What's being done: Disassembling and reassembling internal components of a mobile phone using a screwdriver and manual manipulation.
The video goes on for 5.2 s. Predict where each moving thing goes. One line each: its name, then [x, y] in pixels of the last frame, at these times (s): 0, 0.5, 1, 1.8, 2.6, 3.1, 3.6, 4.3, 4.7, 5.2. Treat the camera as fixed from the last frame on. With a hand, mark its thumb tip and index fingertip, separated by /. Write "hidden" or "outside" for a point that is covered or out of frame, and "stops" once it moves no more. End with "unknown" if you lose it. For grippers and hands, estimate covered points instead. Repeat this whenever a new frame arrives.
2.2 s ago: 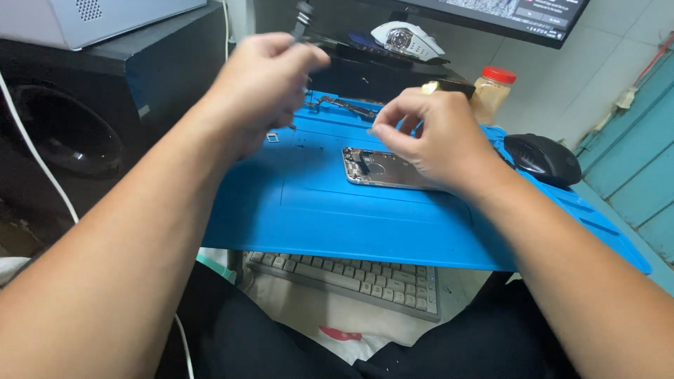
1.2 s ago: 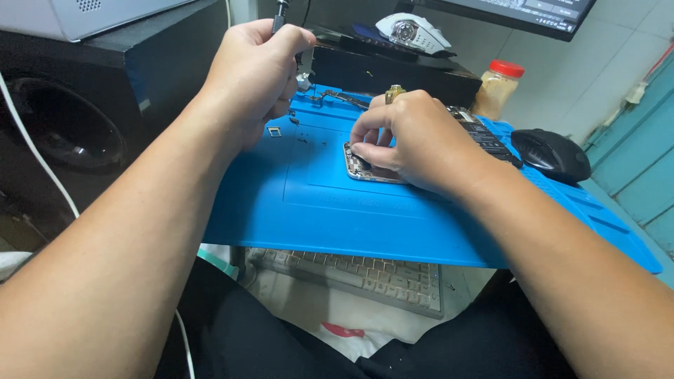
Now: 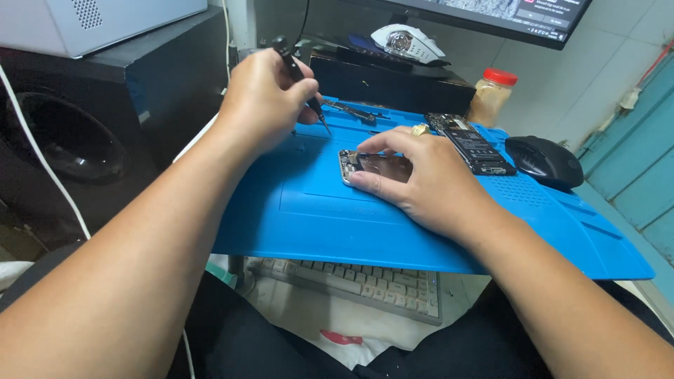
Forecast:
black precision screwdriver: [303, 86] [309, 92] [329, 88] [338, 94] [343, 99] [341, 97] [322, 82] [332, 90] [341, 98] [344, 97]
open metal phone housing: [390, 168] [387, 172] [387, 172] [387, 172] [387, 172] [387, 172] [387, 172] [401, 174] stops
left hand: [315, 80]/[315, 87] [322, 88]/[323, 93] [331, 68]/[327, 63] [341, 76]/[336, 71] [348, 82]/[342, 77] [349, 83]/[342, 77] [327, 65]/[315, 55] [340, 81]/[333, 21] [349, 91]/[348, 34] [353, 97]/[352, 38]
right hand: [350, 179]/[358, 155] [373, 140]/[366, 144] [367, 144]/[368, 138] [366, 141]/[372, 146] [369, 146]/[377, 150] [368, 146]/[378, 151] [369, 146]/[365, 152] [343, 178]/[342, 162] stops

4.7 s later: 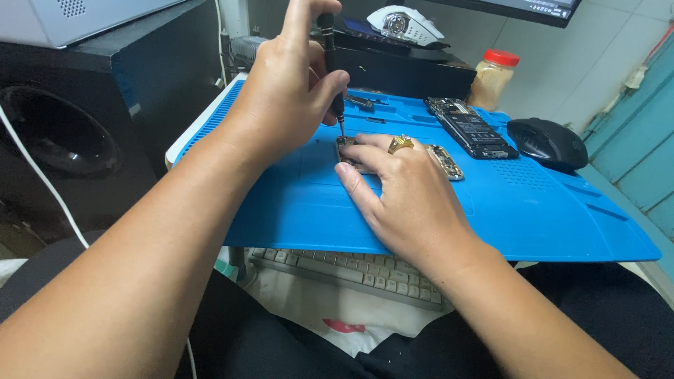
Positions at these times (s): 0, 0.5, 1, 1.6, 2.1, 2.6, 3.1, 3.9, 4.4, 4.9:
black precision screwdriver: [334, 82] [337, 81] [349, 76] [357, 84] [353, 85] [353, 85] [354, 85] [339, 67] [325, 72] [321, 66]
left hand: [342, 75]/[339, 14] [347, 81]/[343, 18] [357, 83]/[366, 19] [372, 68]/[387, 21] [357, 56]/[384, 21] [374, 65]/[384, 25] [371, 70]/[383, 20] [345, 38]/outside [331, 30]/outside [321, 22]/[315, 25]

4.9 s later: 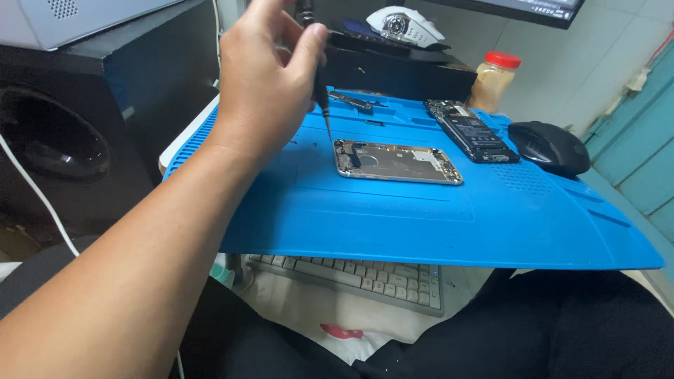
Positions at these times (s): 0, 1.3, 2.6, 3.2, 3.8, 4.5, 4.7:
black precision screwdriver: [318, 72] [276, 56] [204, 2] [231, 18] [236, 22] [351, 101] [390, 162]
open metal phone housing: [397, 163] [391, 161] [409, 159] [403, 172] [403, 172] [403, 172] [419, 189]
black flex cable with silver connector: hidden [278, 87] [278, 87] [278, 87] [279, 87] [433, 131] [445, 164]
left hand: [318, 27]/[312, 30] [259, 0]/outside [218, 5]/outside [230, 22]/[228, 2] [239, 25]/[238, 5] [380, 146]/[371, 130] [411, 229]/[393, 201]
right hand: [396, 80]/[377, 15] [383, 174]/[352, 158] [382, 166]/[398, 139] [335, 123]/[400, 128] [284, 80]/[304, 82] [435, 115]/[428, 128] [440, 145]/[429, 146]

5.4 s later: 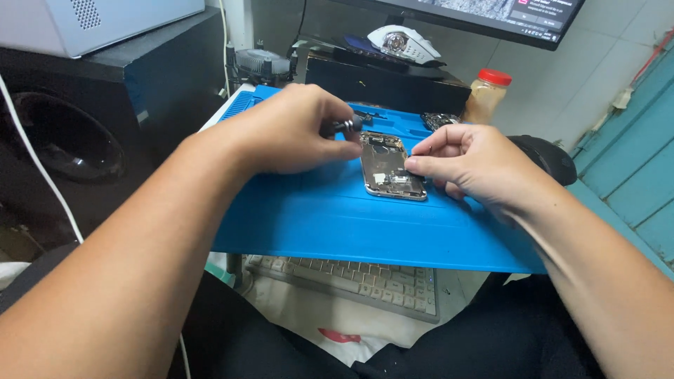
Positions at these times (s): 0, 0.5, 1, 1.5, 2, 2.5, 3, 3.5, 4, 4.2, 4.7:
black precision screwdriver: [341, 126] [367, 147] [367, 148] [366, 149] [367, 150] [370, 153] [372, 154] [367, 152] stops
black flex cable with silver connector: [403, 176] [403, 184] stops
left hand: [362, 152]/[351, 154] [388, 181]/[367, 180] [391, 181]/[355, 179] [388, 184]/[359, 182] [387, 188]/[366, 182] [391, 200]/[371, 185] [387, 203]/[373, 192] [380, 201]/[373, 189] stops
right hand: [406, 164]/[411, 160] [403, 176]/[413, 171] [404, 176]/[413, 172] [402, 176]/[415, 173] [401, 179]/[413, 173] [402, 180]/[411, 173] [403, 187]/[402, 179] [409, 204]/[398, 196] [406, 202]/[394, 197] [407, 202]/[394, 200] [401, 191]/[394, 192]

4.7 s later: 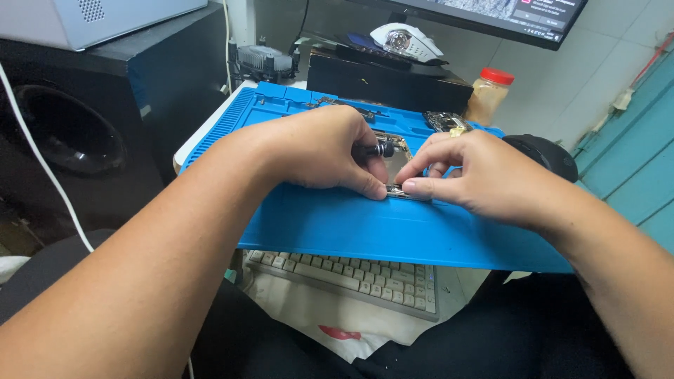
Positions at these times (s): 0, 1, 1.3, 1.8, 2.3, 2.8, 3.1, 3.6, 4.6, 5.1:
black precision screwdriver: [371, 151] [371, 151] [370, 152] [367, 152] [368, 152] [377, 153] [378, 155] [377, 156] [375, 158] [369, 135]
left hand: [383, 195]/[378, 188] [383, 196]/[378, 186] [381, 195]/[378, 184] [375, 192]/[378, 183] [377, 191]/[381, 181] [384, 196]/[380, 190] [390, 194]/[380, 189] [387, 192]/[376, 188] [392, 188]/[369, 185] [382, 157]/[365, 160]
right hand: [405, 189]/[398, 190] [403, 188]/[395, 168] [405, 186]/[398, 166] [406, 183]/[398, 166] [406, 182]/[398, 167] [405, 185]/[395, 172] [398, 193]/[392, 186] [406, 200]/[401, 202] [409, 194]/[400, 196] [410, 195]/[399, 195]

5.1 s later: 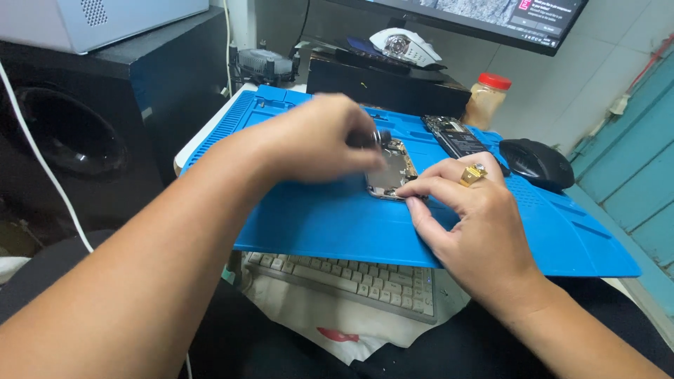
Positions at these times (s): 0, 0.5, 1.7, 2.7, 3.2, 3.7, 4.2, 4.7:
black precision screwdriver: [369, 138] [372, 144] [378, 164] [382, 170] [381, 165] [375, 163] [326, 85] [322, 82]
left hand: [381, 160]/[364, 162] [383, 174]/[376, 175] [393, 189]/[384, 186] [389, 187]/[397, 190] [394, 203]/[388, 191] [388, 199]/[389, 184] [350, 90]/[315, 109] [345, 87]/[319, 108]
right hand: [409, 197]/[398, 198] [410, 197]/[400, 197] [408, 199]/[403, 201] [410, 199]/[405, 196] [413, 200]/[404, 194] [411, 194]/[401, 194] [407, 194]/[402, 195] [402, 139]/[397, 146]

